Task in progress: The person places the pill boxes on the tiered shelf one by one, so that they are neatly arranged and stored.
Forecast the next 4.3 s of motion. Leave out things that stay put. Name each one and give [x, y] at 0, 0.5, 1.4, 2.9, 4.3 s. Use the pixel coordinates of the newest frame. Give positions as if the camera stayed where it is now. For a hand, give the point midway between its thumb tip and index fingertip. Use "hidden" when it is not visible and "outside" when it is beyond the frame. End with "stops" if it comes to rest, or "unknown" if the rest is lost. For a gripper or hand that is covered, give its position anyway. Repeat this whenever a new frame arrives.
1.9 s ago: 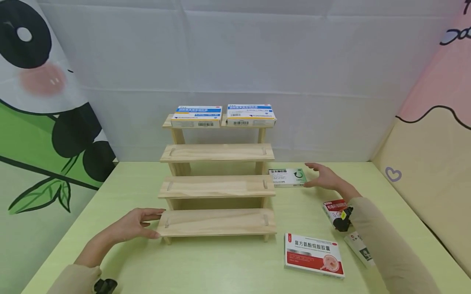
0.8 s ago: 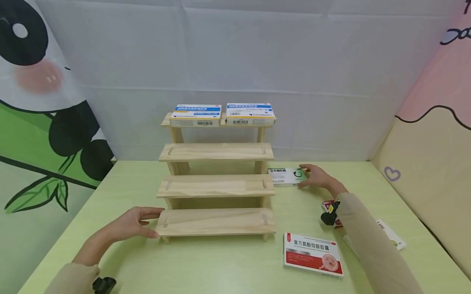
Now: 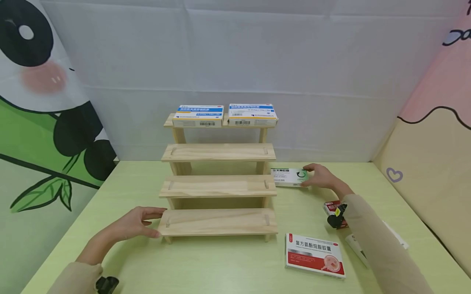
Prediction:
white medicine box with green ring logo: [290, 177] [297, 171] [306, 160] [301, 147] [254, 154]
right hand: [294, 176] [303, 169] [314, 160] [311, 149] [266, 154]

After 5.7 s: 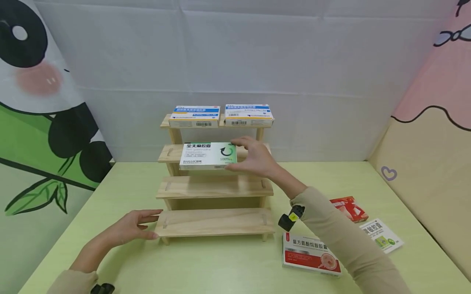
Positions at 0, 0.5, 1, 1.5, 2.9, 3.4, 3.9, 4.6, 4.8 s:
white medicine box with green ring logo: [208, 155] [201, 154] [199, 151] [196, 150] [192, 151] stops
right hand: [222, 155] [214, 153] [213, 150] [209, 150] [204, 150] [203, 150] [203, 150] [206, 149] [211, 149]

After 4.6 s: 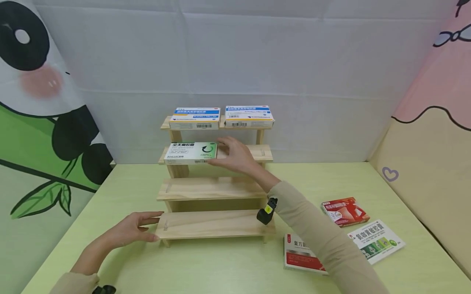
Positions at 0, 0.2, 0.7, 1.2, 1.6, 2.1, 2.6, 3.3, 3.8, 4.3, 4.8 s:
right hand: [207, 150] [212, 151] [228, 156] [256, 160] [279, 162] [312, 178] [339, 191] [364, 222] [371, 230] [373, 234] [370, 236]

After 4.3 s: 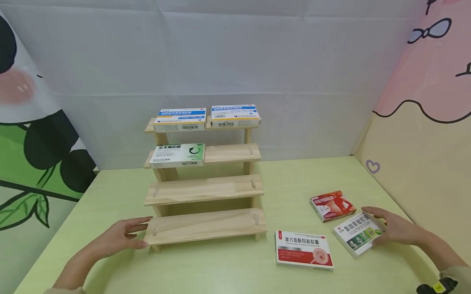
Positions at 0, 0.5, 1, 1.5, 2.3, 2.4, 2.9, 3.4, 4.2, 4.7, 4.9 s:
white medicine box with green picture strip: [361, 233] [356, 230] [354, 231] [349, 230] [348, 221] [346, 220] [342, 210] [331, 199] [315, 186] [305, 175] [301, 172]
right hand: [359, 225] [356, 227] [355, 232] [348, 231] [349, 226] [348, 225] [341, 214] [330, 205] [317, 191] [310, 180] [306, 175]

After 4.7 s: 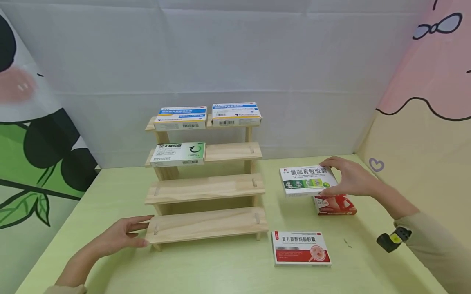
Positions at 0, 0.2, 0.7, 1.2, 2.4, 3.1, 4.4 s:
white medicine box with green picture strip: [309, 180] [305, 175] [291, 161] [269, 150] [240, 149] [237, 151] [236, 149]
right hand: [312, 179] [308, 174] [295, 161] [274, 151] [246, 148] [242, 150] [240, 150]

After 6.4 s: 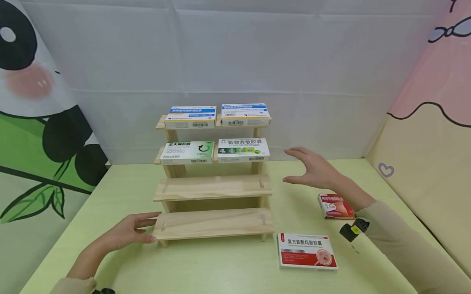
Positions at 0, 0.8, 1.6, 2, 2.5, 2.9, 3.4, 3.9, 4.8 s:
right hand: [277, 165] [302, 182] [328, 193] [339, 198] [342, 204] [341, 204] [339, 205] [336, 207] [334, 206]

